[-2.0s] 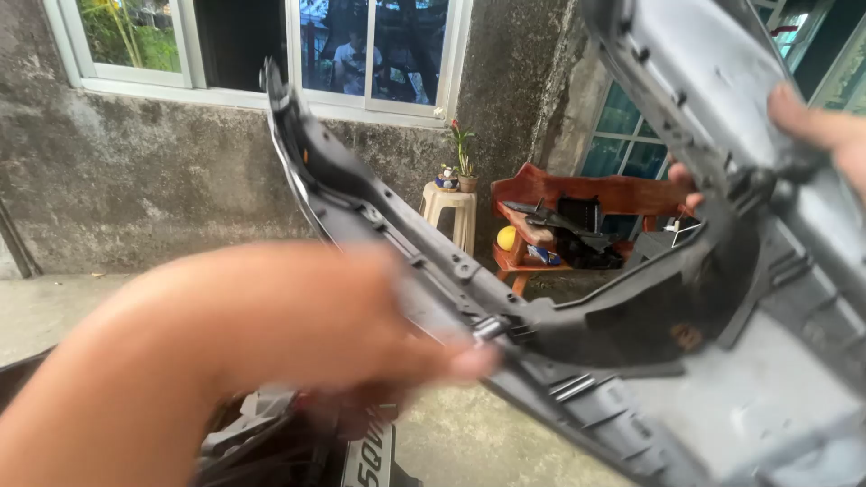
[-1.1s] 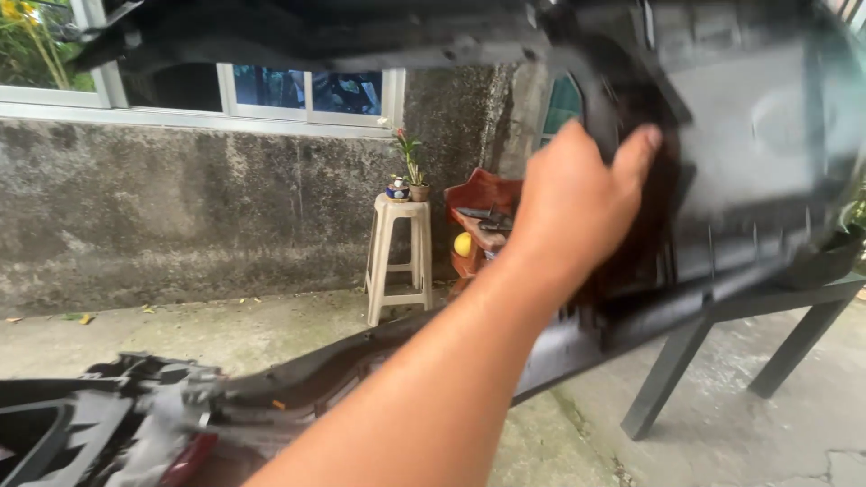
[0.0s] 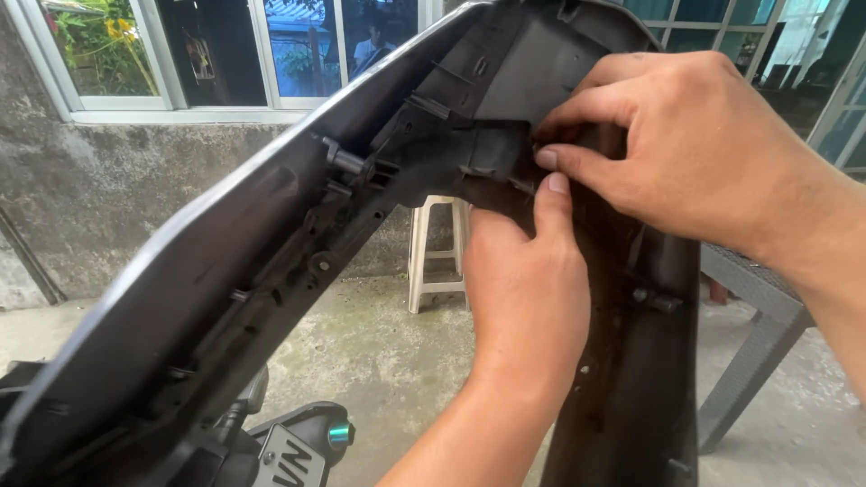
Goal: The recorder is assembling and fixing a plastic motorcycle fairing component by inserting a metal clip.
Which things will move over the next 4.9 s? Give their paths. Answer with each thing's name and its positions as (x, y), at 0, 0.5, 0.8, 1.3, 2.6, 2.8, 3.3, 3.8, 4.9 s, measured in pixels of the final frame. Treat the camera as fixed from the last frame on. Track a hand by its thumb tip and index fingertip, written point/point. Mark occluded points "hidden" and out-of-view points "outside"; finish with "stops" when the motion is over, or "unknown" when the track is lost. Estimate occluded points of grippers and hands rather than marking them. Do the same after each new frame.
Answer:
black U-shaped motorcycle fairing: (494, 162) (501, 181) (500, 186) (534, 174) (540, 192) (555, 195) (636, 222) (718, 199) (649, 142)
small gray plastic cover panel: (541, 74) (553, 98) (583, 105) (637, 93) (687, 102) (749, 87) outside outside (863, 188)
left hand: (558, 174)/(546, 179) (561, 200)/(549, 193) (557, 211)/(547, 201) (594, 212)/(585, 198) (606, 215)/(602, 218) (622, 228)/(616, 229) (712, 262)/(697, 244) (784, 231)/(754, 216) (671, 154)/(658, 142)
right hand: (556, 159)/(558, 134) (566, 185)/(560, 159) (658, 48)/(676, 34) (649, 67)/(637, 1) (733, 57)/(731, 47) (810, 62)/(801, 49) outside outside outside

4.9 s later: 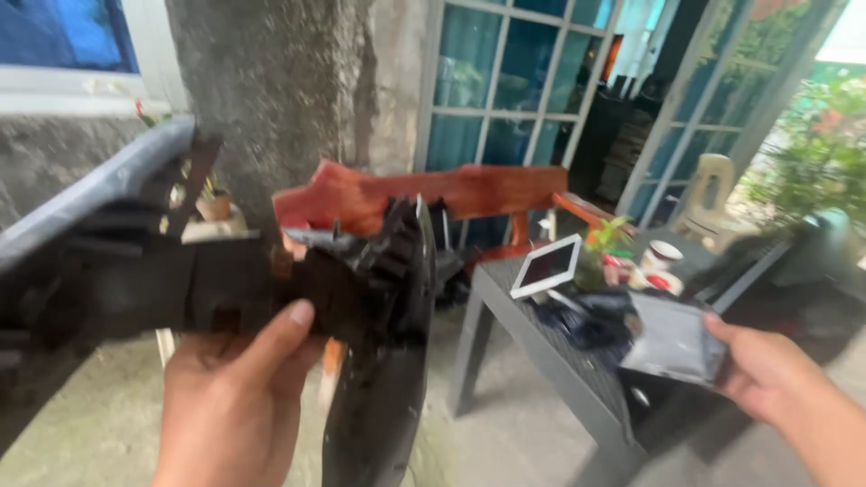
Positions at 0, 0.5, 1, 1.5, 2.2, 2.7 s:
black U-shaped motorcycle fairing: (244, 287) (274, 211) (362, 217) (371, 201) outside outside
small gray plastic cover panel: (673, 341) (624, 293) (582, 252) hidden hidden hidden
left hand: (297, 318)/(284, 277) (319, 233)/(307, 216) (399, 232)/(385, 217) (407, 208)/(389, 197) outside outside

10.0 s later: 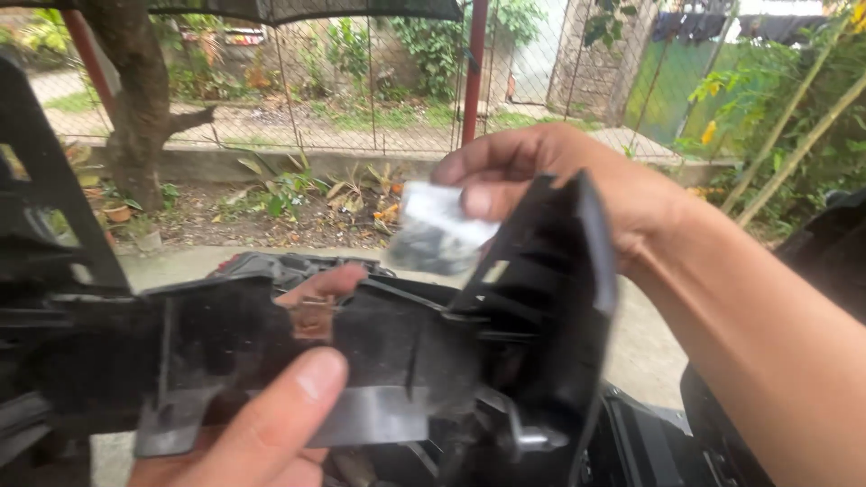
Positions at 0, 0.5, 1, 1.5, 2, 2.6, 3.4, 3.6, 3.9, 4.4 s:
black U-shaped motorcycle fairing: (271, 352) (307, 314) (323, 316) (232, 313) (251, 297) (285, 289) (305, 224) (298, 228) (290, 235) (291, 237)
small clear zip bag of clips: (436, 230) (373, 234) (374, 245) (304, 207) (323, 192) (351, 195) (372, 154) (367, 159) (354, 156) (361, 166)
left hand: (319, 367)/(310, 297) (344, 322)/(327, 260) (361, 320)/(348, 276) (277, 318)/(246, 253) (282, 301)/(262, 242) (318, 296)/(312, 242) (332, 236)/(340, 196) (329, 238)/(330, 199) (320, 247)/(328, 212) (323, 254)/(323, 208)
right hand: (468, 190)/(446, 178) (380, 205)/(379, 207) (412, 223)/(370, 226) (313, 175)/(300, 161) (342, 144)/(359, 164) (378, 159)/(356, 157) (398, 118)/(365, 103) (392, 125)/(356, 114) (373, 114)/(351, 137) (357, 103)/(354, 161)

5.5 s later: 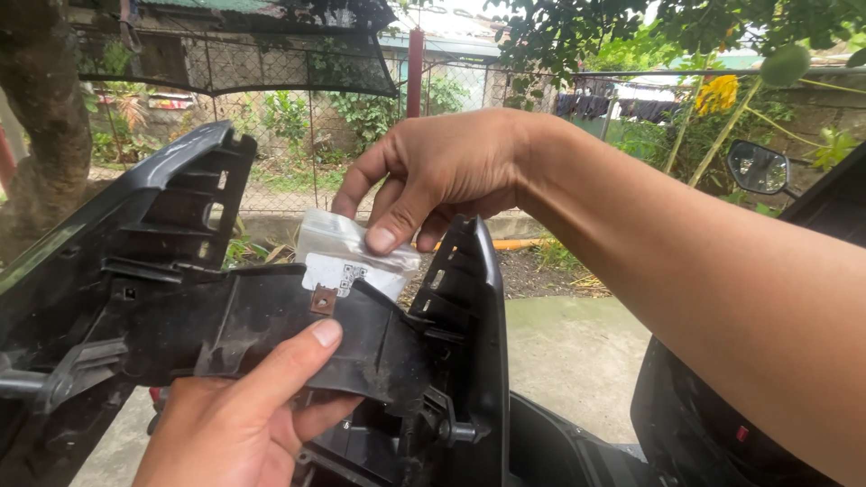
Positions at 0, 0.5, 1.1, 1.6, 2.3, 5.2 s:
black U-shaped motorcycle fairing: (287, 325) (304, 316) (321, 309) (329, 305) (297, 334) outside
small clear zip bag of clips: (352, 260) (363, 253) (363, 257) (374, 260) (341, 282) outside
left hand: (321, 332)/(315, 296) (336, 325)/(327, 290) (353, 307)/(359, 296) (364, 309)/(369, 301) (340, 339)/(338, 326) outside
right hand: (374, 239)/(345, 220) (380, 253)/(366, 233) (378, 255)/(358, 226) (387, 256)/(376, 238) (349, 283)/(330, 268) outside

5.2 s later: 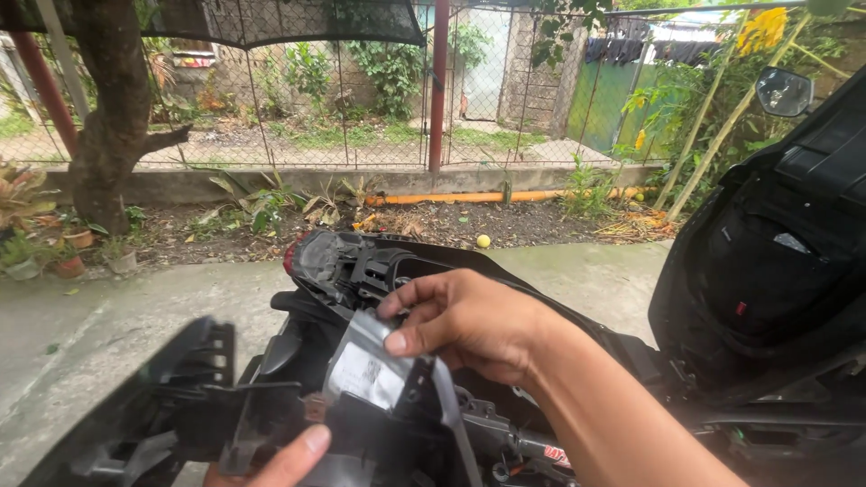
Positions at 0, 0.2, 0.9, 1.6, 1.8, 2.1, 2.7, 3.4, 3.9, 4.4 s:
black U-shaped motorcycle fairing: (277, 426) (290, 412) (287, 423) (282, 441) (277, 451) (272, 453) (265, 456) (268, 469) (263, 465) (251, 464)
small clear zip bag of clips: (368, 363) (375, 347) (320, 356) (313, 389) (311, 397) (309, 399) (307, 399) (298, 424) (304, 436) (329, 423)
left hand: (317, 430)/(298, 403) (322, 424)/(310, 386) (323, 440)/(306, 379) (319, 456)/(300, 409) (315, 465)/(296, 419) (307, 467)/(297, 422) (299, 466)/(287, 403) (300, 486)/(286, 428) (301, 485)/(290, 436) (286, 482)/(281, 436)
right hand: (388, 348)/(381, 327) (389, 333)/(380, 321) (334, 379)/(337, 377) (347, 417)/(329, 386) (339, 422)/(337, 389) (329, 420)/(335, 393) (324, 408)/(340, 396) (322, 433)/(324, 418) (339, 441)/(323, 416) (342, 427)/(334, 405)

